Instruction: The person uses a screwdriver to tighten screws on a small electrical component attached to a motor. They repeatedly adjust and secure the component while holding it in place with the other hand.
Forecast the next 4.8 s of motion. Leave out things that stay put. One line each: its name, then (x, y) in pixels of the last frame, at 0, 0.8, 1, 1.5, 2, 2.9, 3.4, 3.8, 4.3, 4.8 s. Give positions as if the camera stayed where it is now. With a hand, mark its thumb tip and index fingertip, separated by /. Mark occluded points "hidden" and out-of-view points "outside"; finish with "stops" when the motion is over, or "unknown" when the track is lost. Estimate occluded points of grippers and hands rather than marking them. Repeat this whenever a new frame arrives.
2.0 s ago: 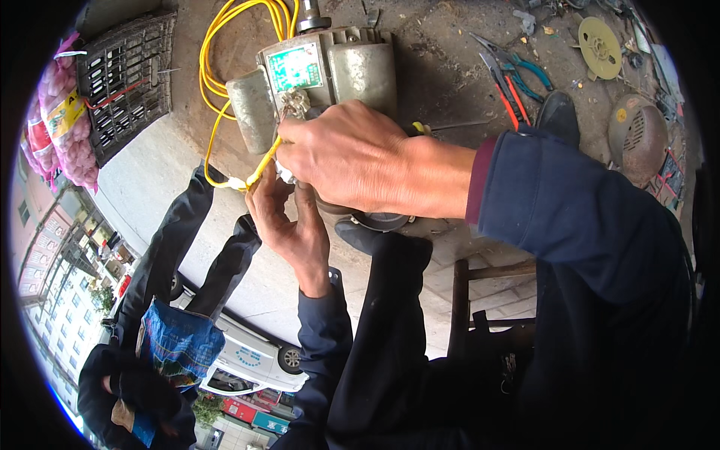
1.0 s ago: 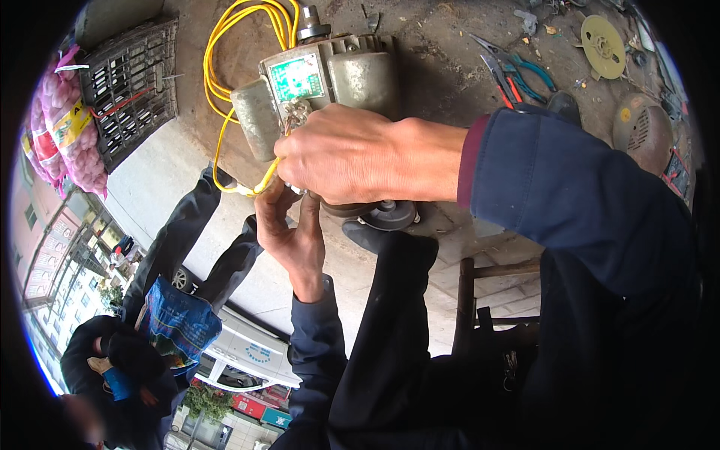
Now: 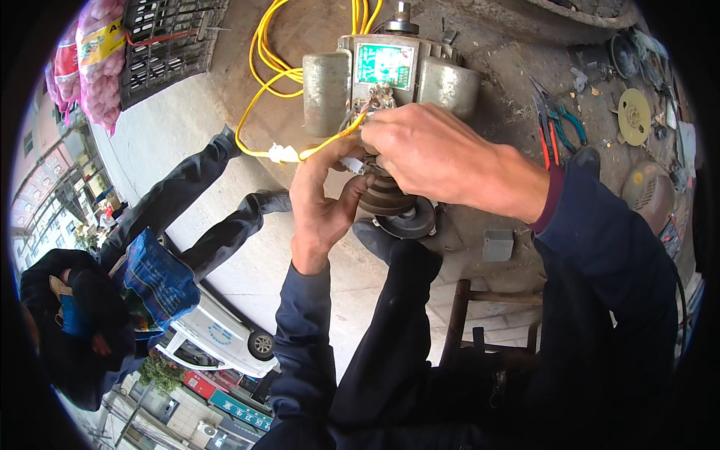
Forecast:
green and yellow screwdriver: hidden (418, 128) (502, 129) (492, 66) (523, 112) (480, 138) (479, 138) (480, 139) (476, 134) (470, 138)
clean white terminal block: (353, 165) (359, 164) (359, 159) (359, 154) stops
left hand: (371, 175)/(350, 141) (377, 180)/(368, 152) (376, 179)/(368, 151) (381, 172)/(368, 151) (381, 170)/(364, 152) (379, 168)/(360, 152) (381, 169)/(360, 152) (380, 168)/(359, 152) stops
right hand: (393, 153)/(385, 148) (392, 127)/(384, 117) (478, 19)/(462, 14) (552, 3)/outside (583, 96)/(574, 79) (525, 119)/(523, 114) (529, 123)/(525, 117) (529, 122)/(526, 118) (537, 100)/(533, 100) (503, 107)/(512, 96)

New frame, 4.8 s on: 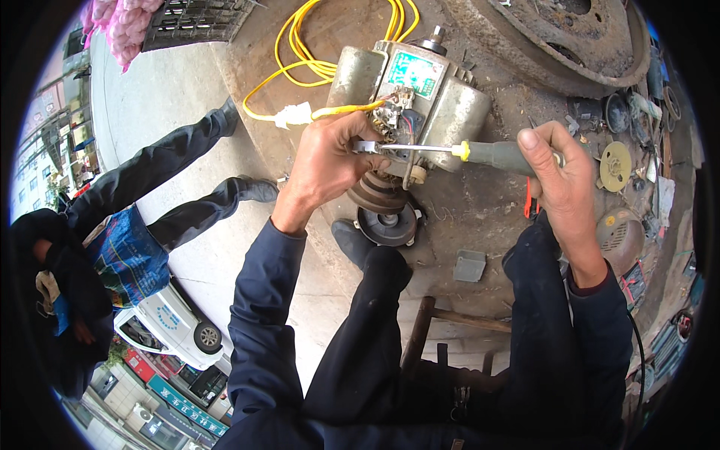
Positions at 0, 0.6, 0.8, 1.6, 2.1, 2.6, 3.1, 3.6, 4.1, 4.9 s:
green and yellow screwdriver: (477, 152) (477, 141) (478, 139) (472, 135) (473, 132) (471, 136) (471, 135) (476, 132) (467, 134) (467, 134)
right hand: (513, 130)/(517, 125) (517, 124)/(527, 117) (524, 125)/(525, 110) (508, 117)/(524, 101) (516, 117)/(517, 112) (511, 127)/(521, 106) (501, 117)/(518, 111) (517, 108)/(520, 97) (503, 119)/(523, 100) (493, 109)/(512, 111)

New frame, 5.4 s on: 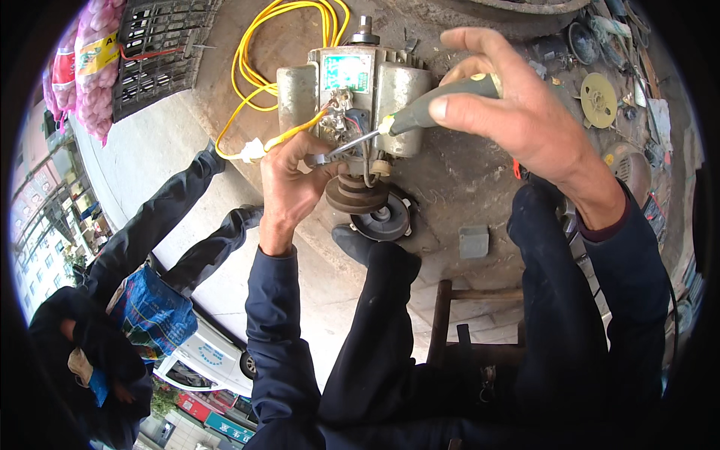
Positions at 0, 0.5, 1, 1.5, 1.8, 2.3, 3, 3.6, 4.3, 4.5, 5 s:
green and yellow screwdriver: (407, 118) (406, 118) (479, 147) hidden hidden hidden (452, 120) (415, 137) (420, 181) (475, 210) (461, 168)
clean white terminal block: (316, 160) (315, 160) (322, 158) (320, 162) (324, 164) (336, 177) (330, 169) (323, 160) stops
burnt, broken terminal block: (341, 99) (341, 99) (341, 99) (341, 99) (341, 99) (341, 99) (350, 95) (322, 112) (375, 194) (394, 184) (418, 173)
yellow power cable: (246, 99) (246, 99) (246, 99) (246, 99) (246, 99) (246, 99) (241, 103) (238, 106) (242, 118) (246, 116) (255, 117)
left hand: (344, 166)/(327, 154) (341, 166)/(326, 154) (343, 162)/(323, 148) (341, 165)/(310, 145) (344, 172)/(305, 153) (355, 178)/(313, 169) (334, 131)/(327, 101) (323, 147)/(309, 127) (370, 215)/(354, 181) (392, 209)/(380, 175) (408, 190)/(405, 160)
right hand: (429, 88)/(444, 64) (425, 90)/(452, 71) (410, 45)/(424, 70) (342, 152)/(344, 145) (350, 151)/(351, 148) (362, 137)/(358, 130) (361, 100)/(360, 78) (325, 122)/(323, 100) (383, 206)/(374, 179) (401, 192)/(397, 168) (428, 180)/(426, 158)

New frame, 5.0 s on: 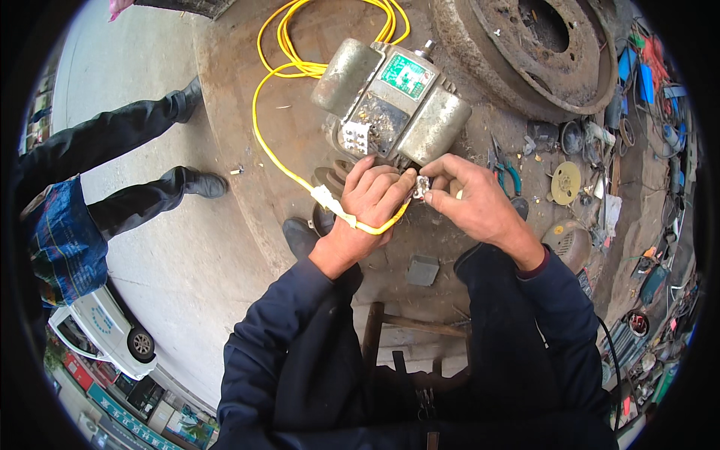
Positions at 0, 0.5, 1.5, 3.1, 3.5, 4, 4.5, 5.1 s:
green and yellow screwdriver: (460, 195) (491, 154) (545, 147) hidden (445, 237) (457, 210) (434, 213) (429, 215)
burnt, broken terminal block: (421, 187) (414, 202) (419, 212) (406, 225) (410, 219) (433, 183) (420, 188) (401, 214)
yellow power cable: (271, 73) (275, 69) (281, 65) (260, 95) (259, 99) (251, 93) (249, 90) (243, 110)
left hand: (400, 200)/(414, 171) (392, 213)/(406, 185) (394, 224)/(409, 194) (382, 189)/(408, 194) (386, 193)/(405, 199) (379, 186)/(387, 181) (375, 180)/(391, 172) (364, 175)/(387, 170)
right hand: (429, 195)/(430, 176) (454, 145)/(456, 137) (555, 87)/(551, 100) (423, 226)/(407, 214) (422, 224)/(411, 202) (426, 206)/(422, 178) (406, 204)/(403, 178) (387, 217)/(380, 180)

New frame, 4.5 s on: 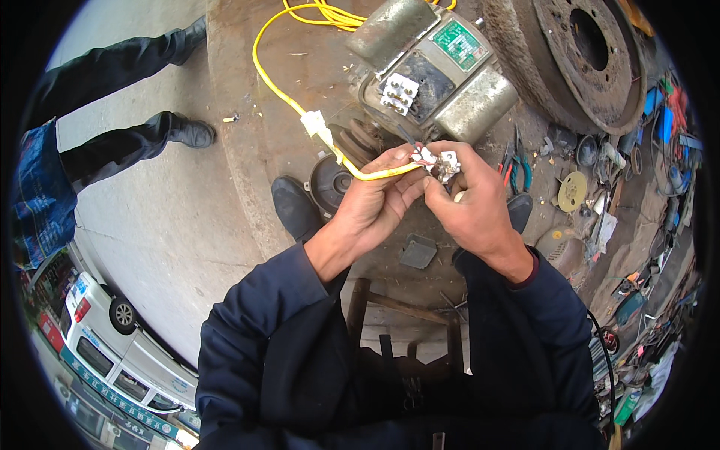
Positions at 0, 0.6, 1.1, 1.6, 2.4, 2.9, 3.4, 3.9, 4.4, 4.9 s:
green and yellow screwdriver: (460, 197) (456, 198) (453, 199) (488, 198) hidden hidden hidden hidden hidden hidden
clean white terminal block: (399, 93) (399, 93) (399, 93) (399, 93) (413, 84) (413, 93) (415, 93) (416, 94) (411, 87) (411, 87)
burnt, broken terminal block: (446, 166) (423, 191) (439, 174) (438, 150) (438, 150) (438, 150) (438, 150) (438, 150) (440, 139) (441, 138)
yellow power cable: (263, 29) (254, 49) (263, 38) (293, 15) stops
left hand: (399, 149)/(415, 143) (390, 140)/(416, 140) (393, 146)/(413, 153) (365, 220)/(382, 235) (386, 84)/(380, 94) (405, 102)/(381, 111) (401, 97)/(380, 108) (402, 99)/(381, 109) (348, 102)/(383, 108) (382, 145)/(414, 140)
right hand: (431, 181)/(432, 152) (408, 192)/(414, 149) (417, 183)/(423, 147) (451, 178)/(469, 127) (427, 72)/(439, 82) (428, 82)/(442, 85) (428, 81)/(443, 79) (433, 80)/(446, 82) (449, 111)/(455, 110) (404, 157)/(391, 137)

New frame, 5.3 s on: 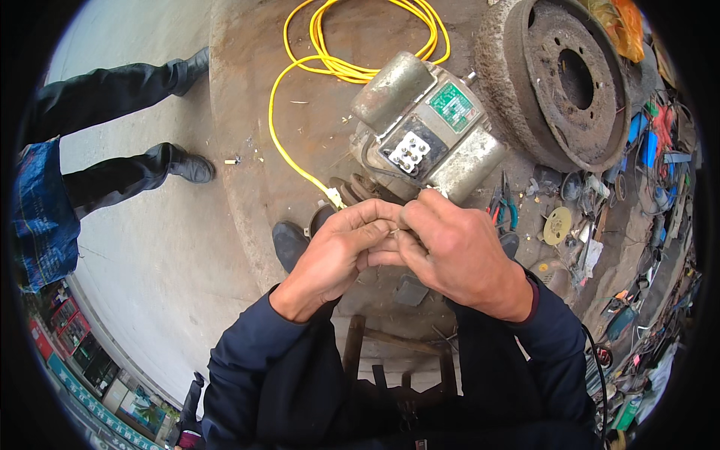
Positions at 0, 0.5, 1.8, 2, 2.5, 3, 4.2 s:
green and yellow screwdriver: hidden (519, 223) (501, 182) (499, 182) (494, 177) (490, 166) (535, 160)
small metal screw: hidden hidden (394, 218) (394, 216) (390, 211) (371, 193) (430, 156)
left hand: (383, 217)/(407, 218) (382, 211)/(393, 222) (383, 214)/(393, 212) (384, 214)/(394, 212) (380, 207)/(389, 210) (361, 189)/(367, 189) (414, 167)/(395, 149)
right hand: (401, 239)/(403, 216) (472, 204)/(482, 190) (602, 87)/(599, 117) (601, 88)/(598, 117) (584, 86)/(581, 109) (538, 134)/(529, 132) (579, 148)/(568, 150)

